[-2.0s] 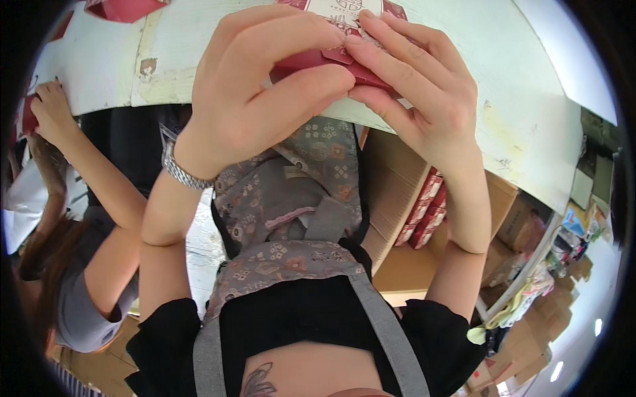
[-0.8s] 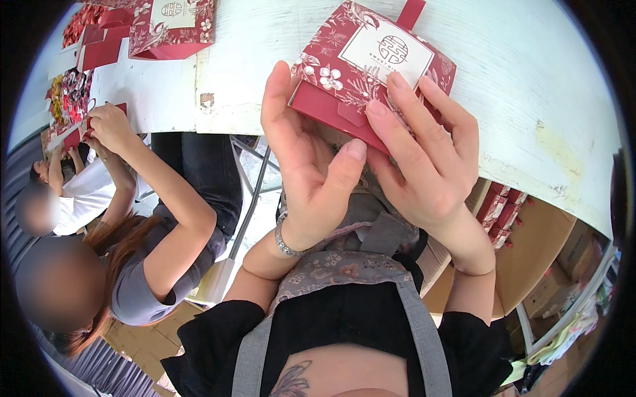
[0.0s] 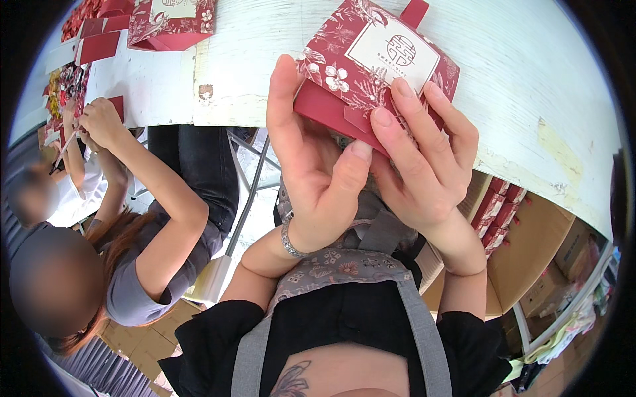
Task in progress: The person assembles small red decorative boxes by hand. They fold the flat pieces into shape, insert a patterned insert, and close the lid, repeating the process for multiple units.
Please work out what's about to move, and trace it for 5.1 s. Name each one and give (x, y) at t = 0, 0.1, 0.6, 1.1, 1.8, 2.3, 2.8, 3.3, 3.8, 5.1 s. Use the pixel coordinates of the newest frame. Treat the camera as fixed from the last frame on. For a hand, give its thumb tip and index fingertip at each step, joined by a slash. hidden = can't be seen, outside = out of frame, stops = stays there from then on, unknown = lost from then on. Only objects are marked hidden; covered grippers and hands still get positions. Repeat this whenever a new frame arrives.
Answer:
left hand: (361, 148)/(271, 60) (359, 147)/(270, 58) (368, 149)/(315, 80) (350, 135)/(355, 124) (337, 146)/(359, 133) (343, 134)/(348, 127) (332, 139)/(343, 126) (335, 139)/(346, 126) (331, 126)/(339, 112) (368, 117)/(356, 50)
right hand: (373, 137)/(374, 111) (372, 136)/(372, 110) (377, 136)/(377, 107) (378, 141)/(391, 129) (380, 139)/(391, 123) (376, 139)/(388, 120) (374, 138)/(385, 122) (378, 137)/(385, 121) (373, 136)/(381, 117) (394, 130)/(375, 79)

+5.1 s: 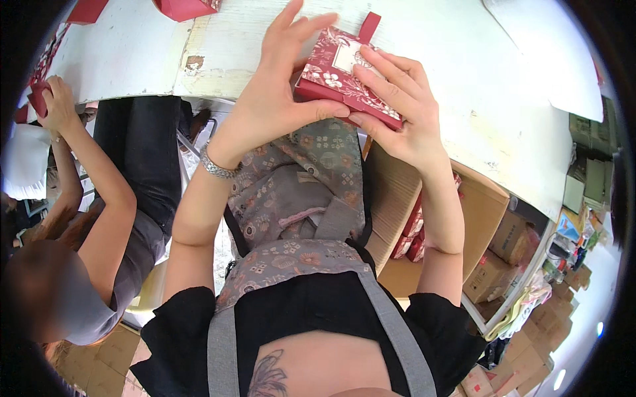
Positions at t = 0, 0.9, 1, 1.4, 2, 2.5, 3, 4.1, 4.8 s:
red floral gift box with ribbon handle: (350, 77) (345, 86) (343, 87) (345, 96) (344, 108) (348, 125) (348, 114) (361, 103) (364, 103)
left hand: (342, 101)/(346, 47) (338, 111)/(341, 26) (338, 113)/(342, 29) (341, 115)/(351, 43) (341, 156)/(341, 77) (347, 182)/(337, 105) (351, 166)/(339, 93) (364, 149)/(356, 83) (366, 148)/(355, 83)
right hand: (356, 118)/(352, 72) (353, 108)/(351, 59) (355, 105)/(352, 57) (360, 102)/(353, 60) (360, 149)/(354, 104) (381, 167)/(363, 123) (383, 150)/(367, 117) (390, 145)/(375, 112) (397, 141)/(374, 115)

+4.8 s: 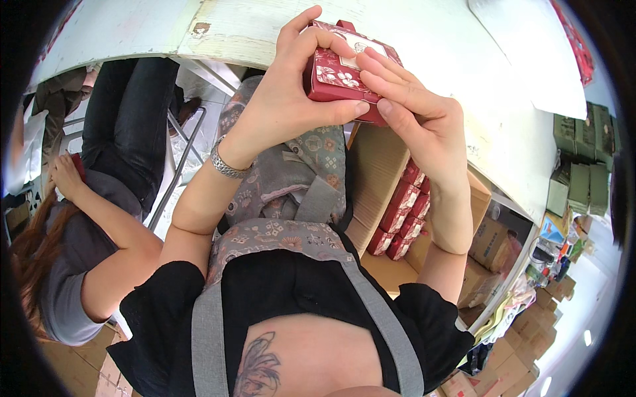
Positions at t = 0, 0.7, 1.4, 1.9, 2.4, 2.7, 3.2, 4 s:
red floral gift box with ribbon handle: (353, 67) (346, 59) (351, 62) (354, 63) (350, 63) (349, 62) (351, 60) (344, 55)
left hand: (352, 112)/(346, 51) (344, 109)/(334, 76) (351, 108)/(339, 74) (345, 119)/(337, 86) (338, 124)/(331, 93) (340, 124)/(331, 95) (341, 119)/(333, 92) (341, 110)/(333, 87)
right hand: (382, 102)/(362, 74) (356, 106)/(359, 62) (374, 96)/(370, 82) (363, 115)/(369, 101) (359, 113)/(367, 109) (358, 114)/(365, 111) (362, 112)/(361, 85) (357, 106)/(351, 72)

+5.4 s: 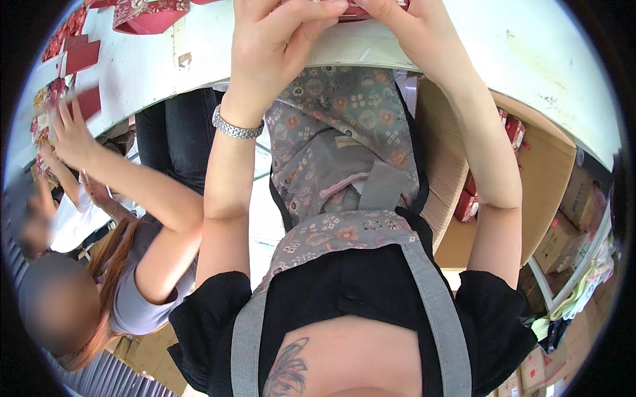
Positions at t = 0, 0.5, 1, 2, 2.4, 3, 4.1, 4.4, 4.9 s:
red floral gift box with ribbon handle: (358, 8) (336, 6) (350, 5) (372, 8) (373, 10) (359, 18) (359, 17) (357, 8) outside
left hand: (327, 17)/(333, 9) (329, 28)/outside (339, 33)/outside (357, 27)/outside (341, 36)/outside (312, 25)/outside (328, 34)/outside (335, 26)/outside (338, 14)/outside
right hand: outside outside (352, 45)/outside (361, 27)/outside (363, 23)/outside (354, 31)/outside (357, 13)/outside (353, 14)/outside (369, 3)/outside

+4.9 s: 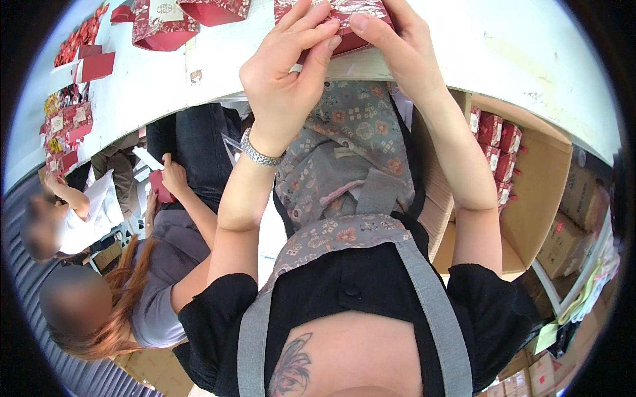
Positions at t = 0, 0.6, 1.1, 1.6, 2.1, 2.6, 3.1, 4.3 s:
red floral gift box with ribbon handle: (336, 22) (331, 20) (360, 47) (355, 53) (348, 70) (346, 7) (346, 9) (363, 10)
left hand: (324, 36)/(326, 17) (356, 74)/outside (380, 132)/outside (368, 140)/outside (341, 139)/outside outside outside (343, 3)/outside
right hand: (351, 24)/outside (379, 39)/outside (409, 28)/outside (407, 29)/outside (404, 4)/(376, 3) outside/(391, 8) outside (365, 33)/(372, 35)

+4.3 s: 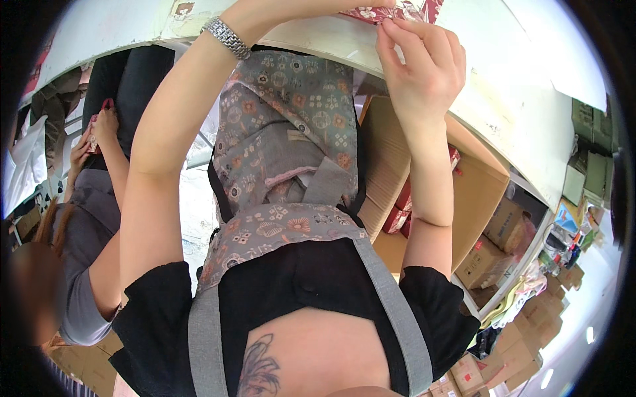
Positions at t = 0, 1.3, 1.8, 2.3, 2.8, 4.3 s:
red floral gift box with ribbon handle: (396, 10) (394, 11) (393, 15) (393, 11) (378, 12) (389, 154)
red floral gift box with open flap: outside outside outside outside outside (397, 93)
left hand: outside outside outside (368, 22)/outside (367, 18)/outside (361, 105)/(370, 35)
right hand: (384, 29)/(392, 34) (388, 36)/(396, 34) (382, 37)/(389, 35) (363, 36)/(470, 5) (389, 26)/outside (376, 157)/(391, 165)

